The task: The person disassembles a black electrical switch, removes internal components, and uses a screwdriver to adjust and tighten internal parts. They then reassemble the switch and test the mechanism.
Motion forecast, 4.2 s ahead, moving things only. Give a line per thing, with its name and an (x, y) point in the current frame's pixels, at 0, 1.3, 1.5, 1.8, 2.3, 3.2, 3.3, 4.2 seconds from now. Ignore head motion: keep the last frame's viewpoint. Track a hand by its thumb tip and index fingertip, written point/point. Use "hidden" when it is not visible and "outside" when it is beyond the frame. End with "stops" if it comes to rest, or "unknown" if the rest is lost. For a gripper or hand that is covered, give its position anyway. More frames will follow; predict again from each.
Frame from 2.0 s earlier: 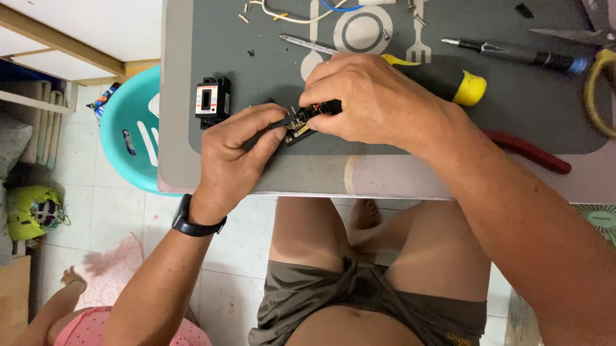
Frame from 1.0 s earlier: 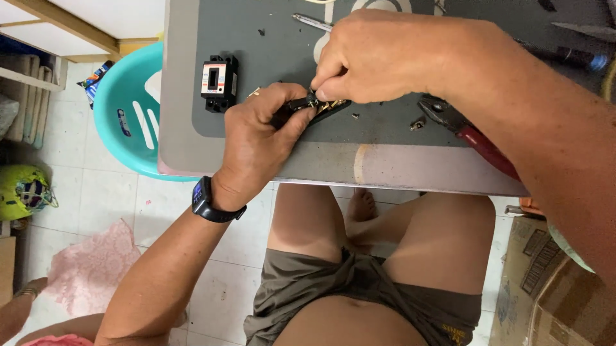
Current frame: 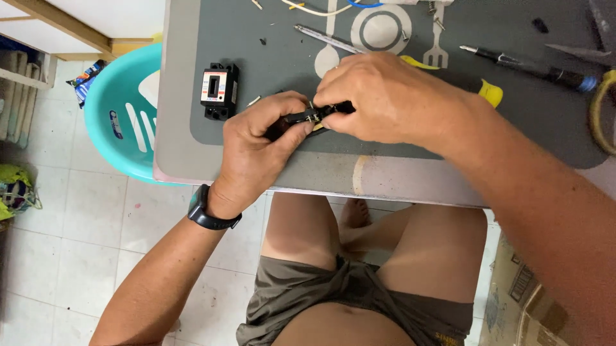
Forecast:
metal toggle mechanism with black lever: (303, 116) (307, 115) (306, 116) (308, 116) (309, 109) (291, 73) (289, 66) (273, 71)
small black plastic switch insert: (336, 109) (342, 109) (342, 109) (343, 107) (339, 105) (352, 108) (350, 109) (351, 116)
left hand: (311, 123)/(307, 116) (306, 122)/(307, 115) (305, 128)/(305, 113) (314, 120)/(308, 112) (312, 112)/(311, 109) (279, 64)/(283, 53) (278, 58)/(281, 40) (313, 141)/(308, 110)
right hand: (332, 109)/(348, 115) (328, 116)/(319, 103) (330, 114)/(323, 103) (332, 106)/(327, 104) (329, 110)/(321, 99) (331, 116)/(319, 99) (329, 116)/(319, 103) (335, 125)/(320, 106)

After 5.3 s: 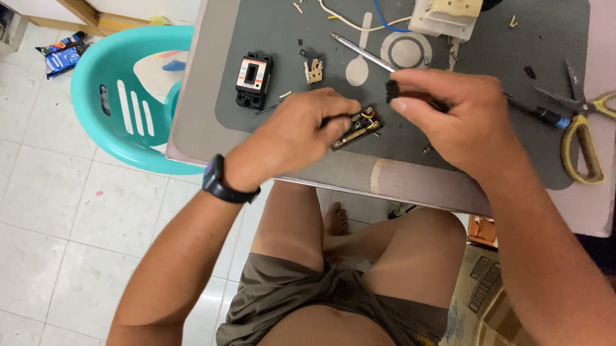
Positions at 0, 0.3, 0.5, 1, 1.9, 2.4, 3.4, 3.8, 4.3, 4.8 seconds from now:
open black switch base with brass contacts: (355, 128) (358, 124) (357, 126) (356, 127) (358, 139) (363, 139) stops
small black plastic switch insert: (393, 91) (392, 134) (395, 128) (395, 123) hidden hidden hidden hidden hidden hidden
left hand: (346, 120)/(360, 109) (352, 139)/(353, 131) (344, 142)/(364, 113) (346, 139)/(353, 124) (352, 173)/(355, 120) (350, 170)/(362, 119) (354, 169)/(364, 121) (350, 170)/(360, 124) (347, 169)/(363, 130) (347, 169)/(361, 133)
right hand: (399, 103)/(396, 77) (397, 146)/(396, 124) (399, 143)/(399, 116) (397, 137)/(397, 108) (389, 156)/(369, 140) (389, 161)/(368, 142) (390, 162)/(371, 147) (392, 160)/(373, 146) stops

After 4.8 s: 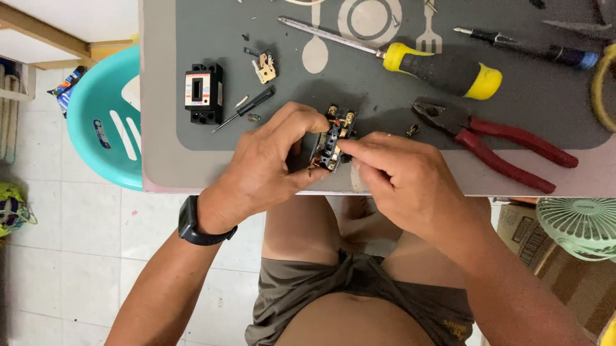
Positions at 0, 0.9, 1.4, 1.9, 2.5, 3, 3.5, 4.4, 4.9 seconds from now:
open black switch base with brass contacts: (332, 139) (326, 139) (323, 138) (320, 146) (318, 152) (312, 154) (318, 142) (313, 139) (313, 137)
small black plastic switch insert: hidden (339, 120) (328, 127) (319, 135) (319, 139) (317, 130) (317, 134) (307, 123) hidden
left hand: (320, 174)/(323, 135) (320, 174)/(318, 126) (319, 173)/(319, 125) (318, 178)/(318, 129) (323, 182)/(318, 127) (309, 139)/(321, 124) (309, 130)/(314, 131) (298, 130)/(310, 121) (293, 132)/(301, 134)
right hand: (367, 158)/(341, 142) (349, 129)/(339, 109) (335, 130)/(327, 121) (326, 130)/(315, 131) (322, 133)/(314, 135) (336, 132)/(322, 118) (329, 143)/(319, 143) (323, 120)/(319, 129) (498, 147)/(490, 133)

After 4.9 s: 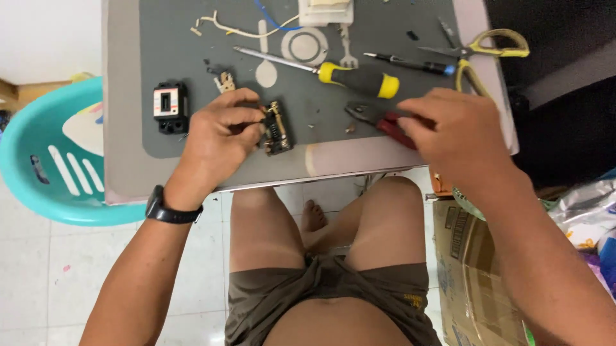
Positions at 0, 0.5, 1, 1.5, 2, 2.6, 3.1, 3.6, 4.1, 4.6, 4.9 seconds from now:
open black switch base with brass contacts: (275, 128) (282, 132) (278, 136) (274, 146) (273, 140) stops
small black precision screwdriver: (207, 119) (207, 119) (207, 119) (201, 124) (327, 132) (302, 152) (302, 140) stops
left hand: (258, 126)/(265, 126) (264, 132)/(268, 125) (262, 137)/(268, 128) (257, 139)/(261, 141) (259, 140)/(265, 138) (264, 139)/(271, 129) stops
right hand: (406, 118)/(400, 110) (407, 66)/(414, 56) (339, 56)/(339, 43) (223, 100)/(229, 113) (329, 132)/(327, 125) (305, 150)/(299, 150) (307, 139)/(303, 136) (308, 126)/(310, 129) (310, 122)/(313, 130) (300, 133)/(304, 134) (304, 130)/(306, 130)

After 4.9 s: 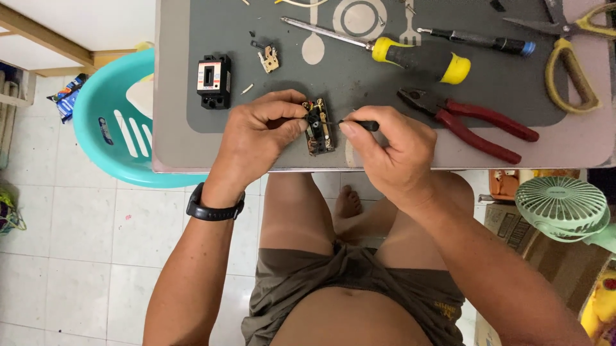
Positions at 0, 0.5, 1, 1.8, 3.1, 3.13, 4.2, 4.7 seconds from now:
small black precision screwdriver: (346, 124) (348, 130) (343, 128) (348, 123) (324, 118) (324, 118) (378, 87) (378, 87)
left hand: (309, 124)/(310, 115) (309, 123)/(310, 114) (309, 125)/(312, 115) (308, 125)/(311, 115) (315, 121)/(317, 117) (315, 121)/(317, 117) (308, 121)/(317, 127) (310, 120)/(319, 121)
right hand: (350, 118)/(351, 118) (352, 124)/(354, 125) (344, 125)/(349, 121) (354, 112)/(355, 117) (317, 122)/(324, 117) (317, 123)/(323, 116) (342, 138)/(345, 114) (341, 131)/(328, 124)

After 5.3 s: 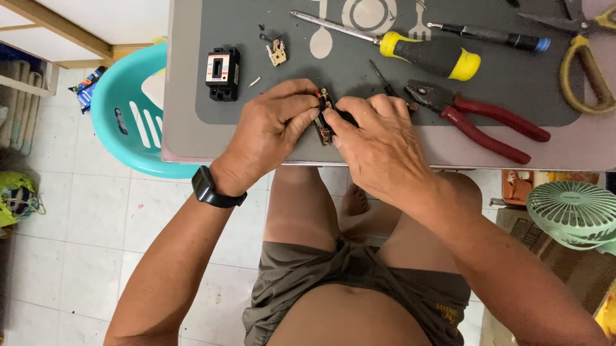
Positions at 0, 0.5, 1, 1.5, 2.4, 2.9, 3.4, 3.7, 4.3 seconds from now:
left hand: (315, 110)/(320, 105) (312, 110)/(316, 109) (317, 105)/(321, 109) (314, 106)/(320, 100) (320, 105)/(302, 80) (315, 105)/(294, 102) (307, 119)/(314, 101) (314, 116)/(312, 98) (310, 110)/(319, 98)
right hand: (338, 133)/(327, 114) (341, 130)/(324, 114) (341, 126)/(325, 120) (335, 96)/(333, 97) (345, 123)/(343, 119) (341, 109)/(340, 83) (334, 96)/(338, 102) (340, 93)/(350, 107) (340, 95)/(343, 104)

